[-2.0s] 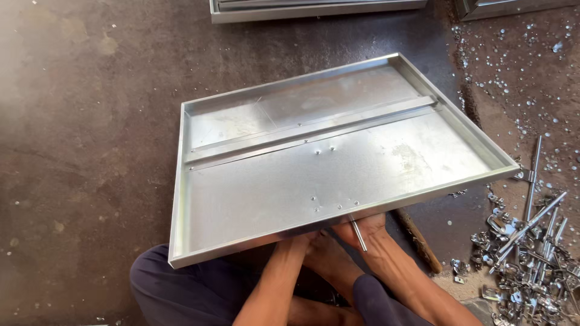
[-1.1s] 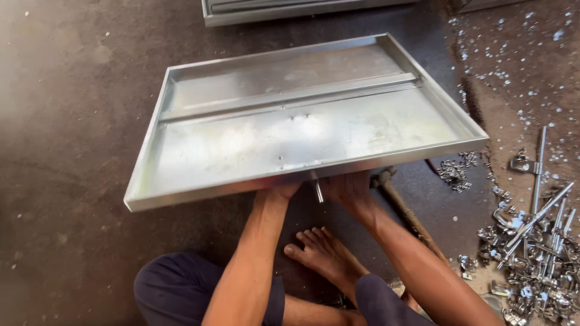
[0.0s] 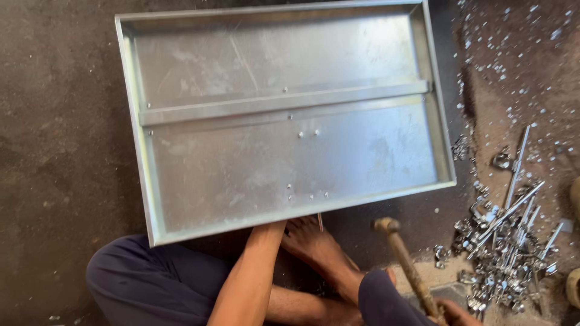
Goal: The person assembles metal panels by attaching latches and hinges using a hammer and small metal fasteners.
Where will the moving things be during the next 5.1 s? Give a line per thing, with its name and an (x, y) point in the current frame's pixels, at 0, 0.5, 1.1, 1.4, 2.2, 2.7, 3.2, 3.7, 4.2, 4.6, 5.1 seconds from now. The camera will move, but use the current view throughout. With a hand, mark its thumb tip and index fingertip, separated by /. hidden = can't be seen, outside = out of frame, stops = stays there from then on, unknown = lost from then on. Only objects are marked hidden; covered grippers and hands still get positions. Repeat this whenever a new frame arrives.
metal door panel with fitted latch: (285, 118) (285, 108) (291, 105) (293, 109) (313, 109) (313, 116) (317, 110) (317, 109) (317, 119) (310, 116) (162, 113)
wooden-handled ball-peen hammer: (408, 267) (372, 154) (418, 213) (505, 223) (435, 134) (422, 142) (353, 164) (376, 155) (411, 230) (388, 248) (358, 271)
left hand: (285, 160)/(280, 150) (289, 157)/(280, 144) (292, 156)/(280, 142) (290, 157)/(278, 144) (319, 166)/(296, 145) (339, 198)/(301, 152) (298, 210)/(333, 159) (298, 211)/(333, 161) (295, 213)/(333, 165) (298, 214)/(329, 169) (203, 228)/(127, 146)
right hand: (422, 295)/(424, 287) (376, 207)/(373, 210) (405, 211)/(390, 208) (434, 210)/(413, 208) (403, 185)/(416, 183) (394, 191)/(409, 187) (375, 207)/(374, 218) (381, 196)/(375, 207) (401, 211)/(388, 217) (400, 277)/(402, 281) (354, 189)/(376, 128)

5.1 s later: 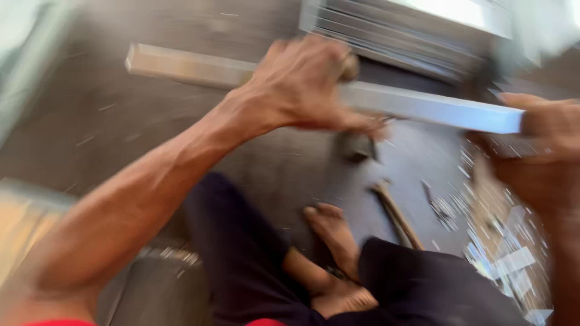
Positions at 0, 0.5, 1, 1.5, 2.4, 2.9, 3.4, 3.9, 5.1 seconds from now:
metal door panel with fitted latch: (340, 93) (36, 239) (28, 313) (29, 313) (32, 325) outside (35, 316) outside hidden
rectangular steel block: (358, 147) (358, 147) (358, 147) (358, 147) (358, 147) (358, 147) (358, 147) (358, 147) (382, 100)
left hand: (350, 132)/(326, 99) outside outside outside outside outside outside outside (355, 137)/(369, 99)
right hand: (406, 160)/(423, 129) (117, 187)/(100, 167) (92, 264)/(73, 269) (109, 250)/(101, 253) (137, 249)/(120, 235) (126, 237)/(108, 232) (134, 230)/(120, 234) (121, 234)/(96, 238) (563, 56)/outside

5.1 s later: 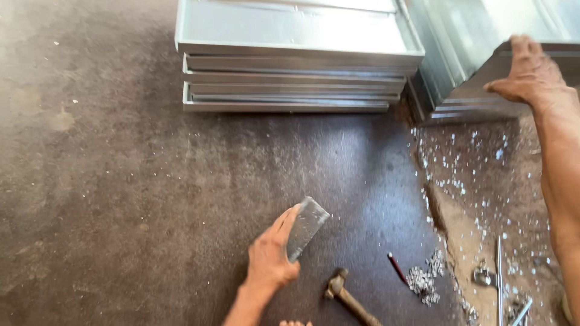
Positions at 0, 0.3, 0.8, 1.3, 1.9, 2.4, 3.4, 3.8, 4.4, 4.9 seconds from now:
wooden-handled ball-peen hammer: (358, 308) (358, 308) (358, 308) (358, 308) (358, 308) (358, 308) (358, 308) outside outside outside
rectangular steel block: (304, 227) (286, 254) outside outside outside hidden hidden hidden hidden hidden
smudged metal door panel: (517, 36) (490, 49) (495, 61) (362, 145) (270, 285) (274, 241) (277, 268) stops
left hand: (292, 256)/(294, 204) (268, 282)/(289, 227) outside/(302, 289) outside (208, 318)/(201, 307) (215, 316)/(207, 311) outside outside outside outside
right hand: (486, 87)/(516, 42) (458, 105)/(483, 96) (415, 194)/(445, 176) (413, 224)/(416, 214) (373, 314)/(370, 305) (373, 312)/(377, 315) outside outside outside outside

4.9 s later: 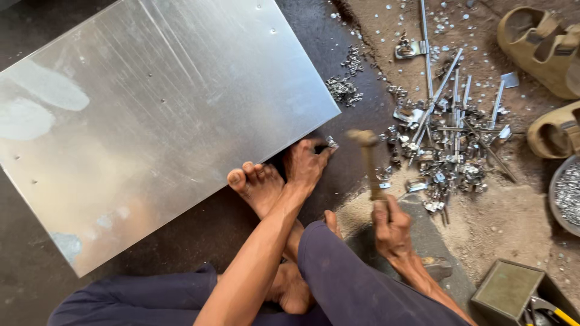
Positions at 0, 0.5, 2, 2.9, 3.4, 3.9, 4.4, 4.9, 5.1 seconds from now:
wooden-handled ball-peen hammer: (372, 177) (350, 198) stops
steel latch bolt with hasp: hidden hidden hidden (381, 64) (263, 114) (229, 121) (233, 116) (228, 154) (231, 191)
small steel guide bracket: hidden hidden hidden hidden (145, 178) (162, 169) (172, 173) (215, 191) (241, 224)
small steel guide bracket: hidden hidden hidden hidden (112, 134) (78, 115) (78, 115) (78, 115) (111, 110)
small steel latch keeper: hidden hidden hidden hidden (159, 174) (168, 167) (182, 174) (158, 182) (158, 182)
left hand: (328, 150)/(322, 147) (338, 155)/(339, 154) (341, 144)/(343, 123) (378, 161)/(375, 159) (154, 165)/(135, 154) (163, 179)/(159, 159) (161, 177)/(166, 164) (154, 136)/(140, 124) (139, 108)/(138, 94)
right hand: (371, 201)/(366, 201) (382, 182)/(386, 172) (464, 135)/(468, 131) (395, 103)/(391, 95) (274, 143)/(269, 147) (237, 151)/(238, 160) (245, 140)/(241, 148) (252, 155)/(241, 158) (246, 178)/(243, 186)

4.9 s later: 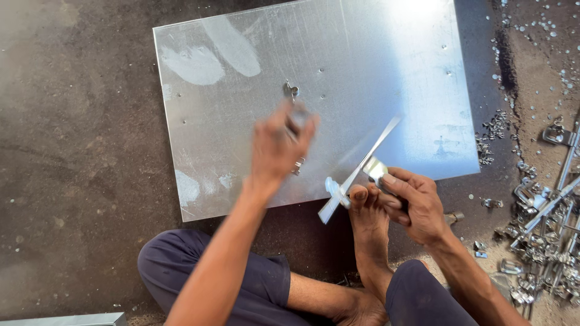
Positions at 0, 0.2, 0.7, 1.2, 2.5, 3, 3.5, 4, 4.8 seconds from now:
steel latch bolt with hasp: (364, 165) (350, 198) (337, 217) (367, 146) (339, 160) (329, 167) (328, 169) (329, 171) (336, 165)
small steel guide bracket: (338, 193) (349, 233) (343, 247) (383, 136) (357, 140) (325, 136) (323, 134) (328, 127) (327, 109)
small steel guide bracket: (291, 91) (306, 93) (332, 159) (331, 160) (320, 174) (331, 179) stops
small steel latch keeper: (297, 167) (297, 167) (309, 172) (322, 178) hidden hidden hidden hidden hidden
left hand: (314, 125)/(306, 109) (307, 96)/(312, 83) (325, 161)/(332, 138) (320, 184)/(318, 169) (347, 223)/(349, 206) (323, 189)/(323, 177) (324, 190)/(323, 179) (328, 125)/(313, 112) (352, 260)/(347, 255)
right hand: (390, 176)/(373, 173) (372, 193)/(361, 198) (359, 210)/(364, 228) (383, 175)/(365, 164) (354, 180)/(342, 178) (355, 179)/(340, 159) (360, 179)/(339, 161) (367, 182)/(342, 160) (451, 185)/(471, 160)

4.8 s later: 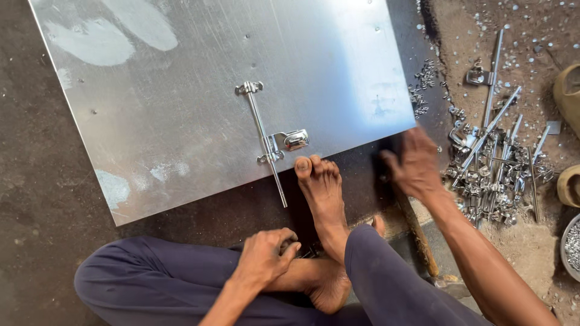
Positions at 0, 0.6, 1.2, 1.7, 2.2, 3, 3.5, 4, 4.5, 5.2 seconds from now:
small steel guide bracket: (249, 88) (249, 88) (249, 88) (256, 93) (257, 98) (259, 99) (259, 99) (256, 98) stops
short red marking pen: hidden hidden (390, 164) (265, 105) (291, 158) (280, 169) (267, 175) (264, 97) (258, 99) (247, 106)
left hand: (300, 243)/(295, 238) (293, 231)/(292, 230) (270, 152)/(235, 78) (269, 148)/(246, 92) (272, 166)/(248, 87) (271, 168)/(252, 94) (270, 166)/(252, 95) (266, 163)/(250, 88) (265, 161)/(252, 97) (264, 161)/(249, 97)
right hand: (384, 151)/(398, 124) (373, 141)/(374, 126) (383, 171)/(386, 157) (261, 130)/(263, 106) (293, 162)/(290, 151) (280, 176)/(279, 164) (264, 186)/(260, 173) (265, 97)/(266, 92) (258, 97)/(259, 91) (245, 113)/(241, 104)

